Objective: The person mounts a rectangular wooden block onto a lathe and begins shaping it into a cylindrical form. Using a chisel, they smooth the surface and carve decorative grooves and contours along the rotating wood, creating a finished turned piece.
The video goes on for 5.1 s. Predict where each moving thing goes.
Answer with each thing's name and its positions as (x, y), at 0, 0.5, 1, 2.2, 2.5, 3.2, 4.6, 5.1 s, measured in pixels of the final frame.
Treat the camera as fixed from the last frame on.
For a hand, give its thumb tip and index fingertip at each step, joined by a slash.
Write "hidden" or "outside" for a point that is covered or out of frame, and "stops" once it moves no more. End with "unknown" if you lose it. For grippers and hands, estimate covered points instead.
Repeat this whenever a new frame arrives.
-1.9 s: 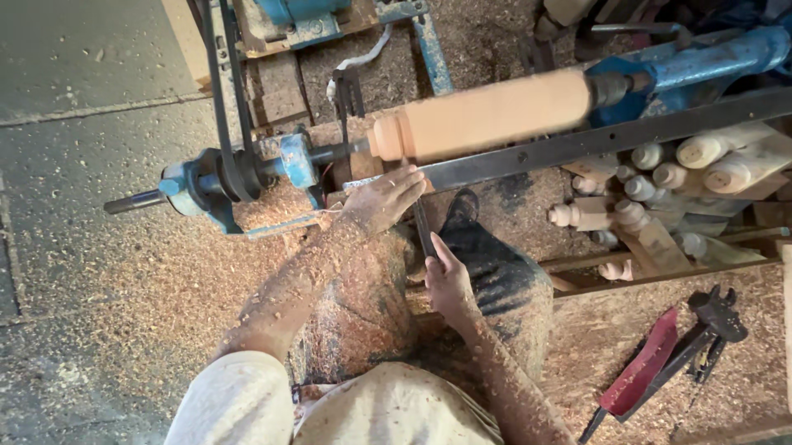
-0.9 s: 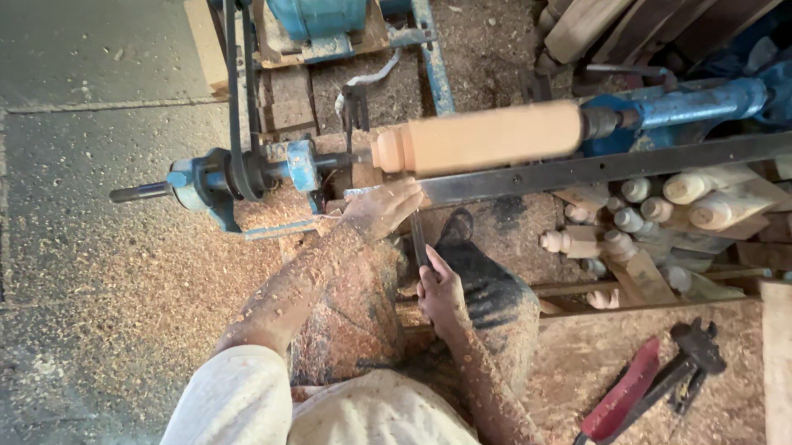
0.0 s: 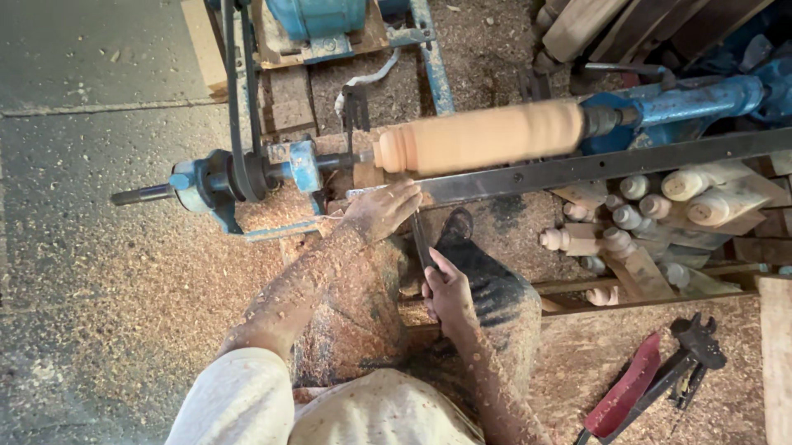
dark narrow pointed chisel: (422, 244) (414, 244) (407, 244) (411, 242) (418, 236) (413, 234) (556, 288) (519, 381)
wide-bladed chisel: hidden hidden hidden hidden hidden hidden (497, 317) (533, 340)
left hand: (404, 214)/(417, 196) (410, 211)/(414, 192) (409, 210)/(416, 192) (405, 204)/(416, 188) (399, 206)/(415, 188) (406, 204)/(419, 187) (264, 255)/(255, 242) (312, 239)/(301, 226)
right hand: (427, 270)/(428, 251) (416, 267)/(416, 246) (409, 266)/(413, 247) (413, 265)/(417, 243) (426, 263)/(429, 240) (418, 259)/(422, 240) (528, 322)/(537, 310) (519, 369)/(525, 361)

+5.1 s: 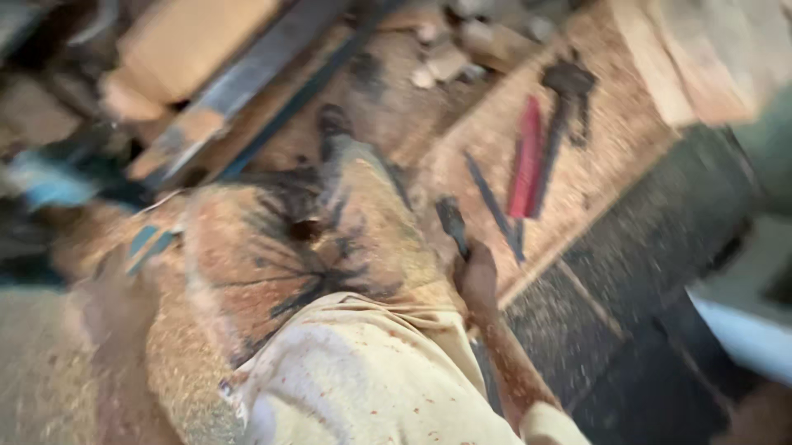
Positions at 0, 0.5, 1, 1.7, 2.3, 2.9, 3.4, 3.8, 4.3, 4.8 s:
long flat steel chisel: (519, 231) (537, 212) (528, 255) (430, 347) outside outside outside outside outside outside
wide-bladed chisel: (454, 229) (440, 239) stops
left hand: (159, 251)/(141, 242) (163, 250)/(150, 238) (190, 247)/(175, 234) (317, 226)/(323, 216) (208, 190)/(208, 157) (212, 182)/(210, 142) (214, 176)/(211, 140) (210, 173)/(204, 141) (222, 173)/(200, 143) (228, 180)/(215, 146)
right hand: (458, 257)/(462, 247) (507, 226)/(515, 220) (526, 278)/(531, 283) (492, 317)/(496, 313) (260, 234)/(263, 215) (240, 234)/(251, 196) (231, 235)/(245, 195) (224, 236)/(241, 194) (209, 242)/(228, 195) (262, 210)/(254, 214)

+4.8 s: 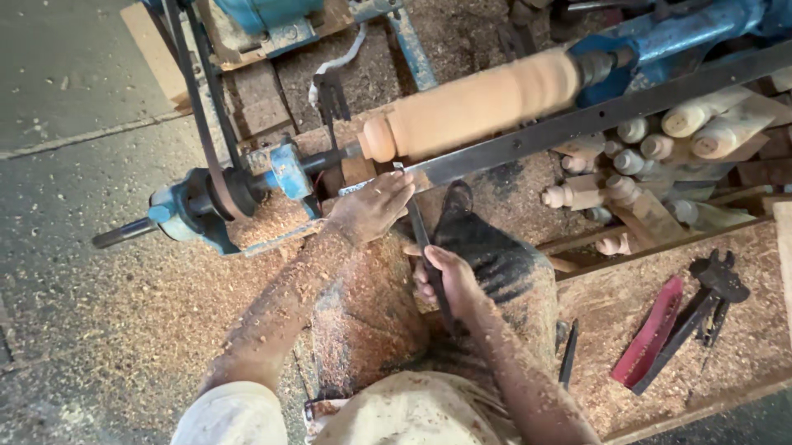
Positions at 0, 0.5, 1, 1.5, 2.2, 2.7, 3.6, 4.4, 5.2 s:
long flat steel chisel: (422, 241) (428, 225) (411, 227) (388, 232) (382, 236) (415, 224) (421, 220) (380, 243) (385, 251)
left hand: (401, 216)/(409, 187) (405, 210)/(418, 181) (407, 203)/(413, 179) (398, 193)/(404, 171) (392, 190)/(398, 175) (403, 198)/(409, 177) (405, 205)/(412, 177) (396, 190)/(396, 179) (397, 203)/(398, 186)
right hand: (426, 252)/(412, 251) (433, 250)/(435, 225) (411, 249)/(416, 237) (374, 249)/(393, 221) (366, 248)/(385, 223) (416, 250)/(416, 229) (426, 251)/(427, 227) (374, 255)/(384, 236) (381, 254)/(375, 240)

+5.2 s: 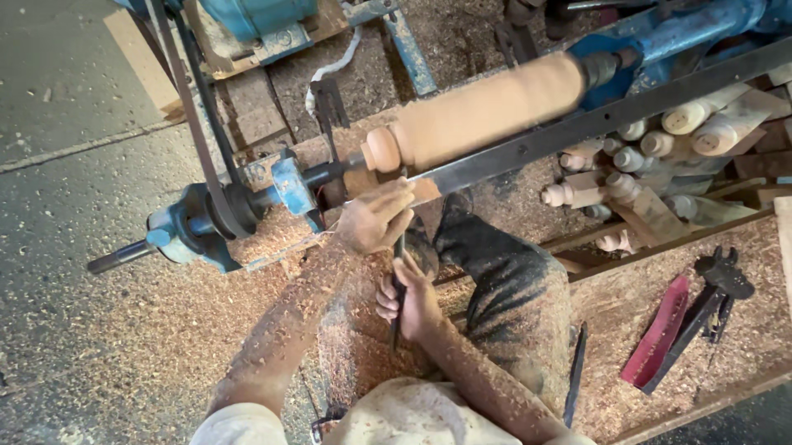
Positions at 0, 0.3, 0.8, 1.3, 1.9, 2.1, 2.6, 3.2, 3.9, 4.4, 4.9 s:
dark narrow pointed chisel: (575, 375) (575, 375) (575, 375) (575, 375) (575, 375) (575, 375) (575, 375) (575, 375) (575, 375) (611, 304) (598, 320)
long flat steel chisel: (398, 260) (401, 248) (397, 247) (380, 254) (456, 207) (460, 203) (450, 215) (423, 241) (571, 271) (639, 325) (639, 325)
wide-bladed chisel: (578, 326) (578, 326) (578, 326) (578, 326) (578, 326) (578, 326) (578, 326) (578, 326) (578, 326) (578, 326) (604, 320)
left hand: (410, 211)/(409, 193) (413, 216)/(417, 190) (408, 208)/(415, 194) (400, 206)/(404, 200) (406, 222)/(425, 186) (409, 220)/(426, 185) (416, 220)/(426, 189) (416, 213)/(415, 195) (375, 215)/(375, 199) (371, 245)/(368, 233) (369, 235)/(365, 223)
right hand: (394, 262)/(387, 248) (396, 257)/(401, 237) (387, 262)/(405, 228) (371, 258)/(389, 231) (465, 221)/(456, 204) (470, 223)/(460, 205) (458, 238)/(453, 214) (419, 265)/(428, 237) (522, 288)/(529, 281) (561, 338)/(568, 321) (555, 350)/(562, 323)

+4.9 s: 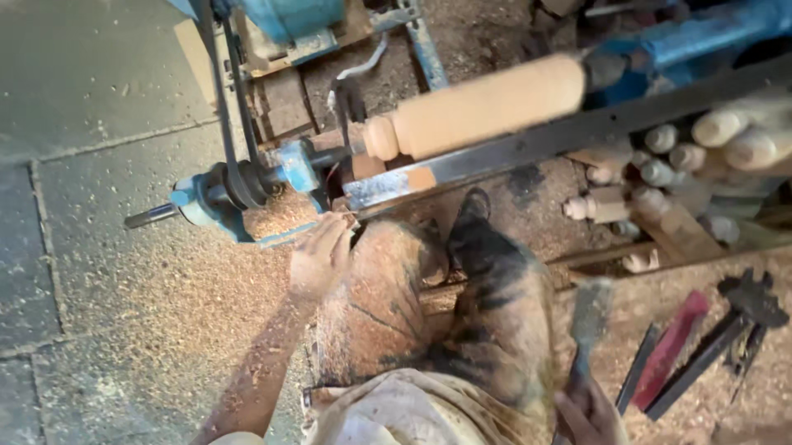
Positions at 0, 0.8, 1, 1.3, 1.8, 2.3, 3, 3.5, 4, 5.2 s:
dark narrow pointed chisel: (583, 351) (568, 386) stops
wide-bladed chisel: (585, 340) (443, 217) (440, 217) (431, 221) (412, 228) (394, 231) (427, 231) (429, 227) (414, 227) (372, 259)
left hand: (350, 235)/(347, 223) (398, 233)/(410, 204) (396, 225)/(407, 202) (397, 220)/(401, 198) (391, 215)/(391, 194) (384, 208)/(383, 192) (402, 235)/(402, 205) (404, 224)/(403, 204) (385, 186)/(385, 192) (382, 188)/(384, 187)
right hand: (535, 369)/(548, 341) (464, 247)/(463, 225) (461, 255)/(461, 229) (447, 267)/(456, 235) (414, 283)/(432, 248) (379, 285)/(406, 261) (453, 262)/(442, 259) (444, 264)/(445, 240) (413, 269)/(423, 246) (338, 270)/(353, 250)

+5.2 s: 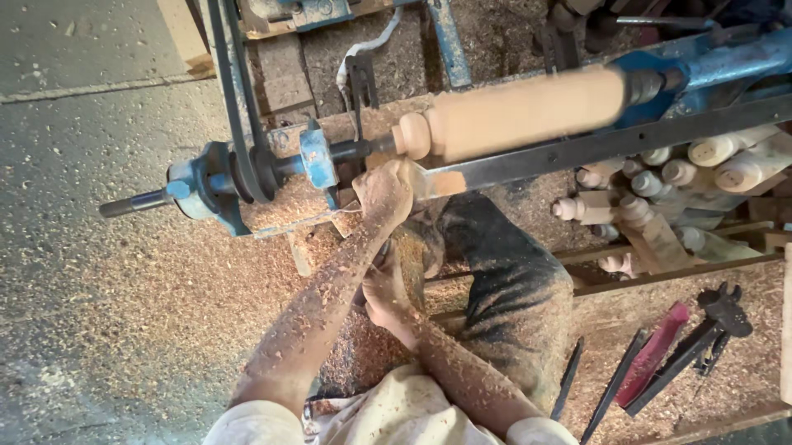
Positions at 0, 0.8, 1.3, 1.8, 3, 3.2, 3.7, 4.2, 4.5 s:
wide-bladed chisel: (385, 247) (360, 232) (346, 223) hidden (405, 235) (409, 236) (426, 236) (441, 231) (454, 228)
left hand: (402, 172)/(402, 170) (405, 169)/(406, 173) (409, 173)/(407, 173) (414, 172)/(413, 171) (402, 191)/(404, 188) (406, 190)/(407, 187) (413, 177)/(409, 179) stops
right hand: (351, 259)/(366, 237) (329, 253)/(324, 255) (322, 228)/(325, 233) (335, 247)/(328, 247) (376, 268)/(383, 259) (383, 272)/(393, 261) (405, 275)/(416, 266) (431, 275)/(439, 261) (451, 271)/(455, 257)

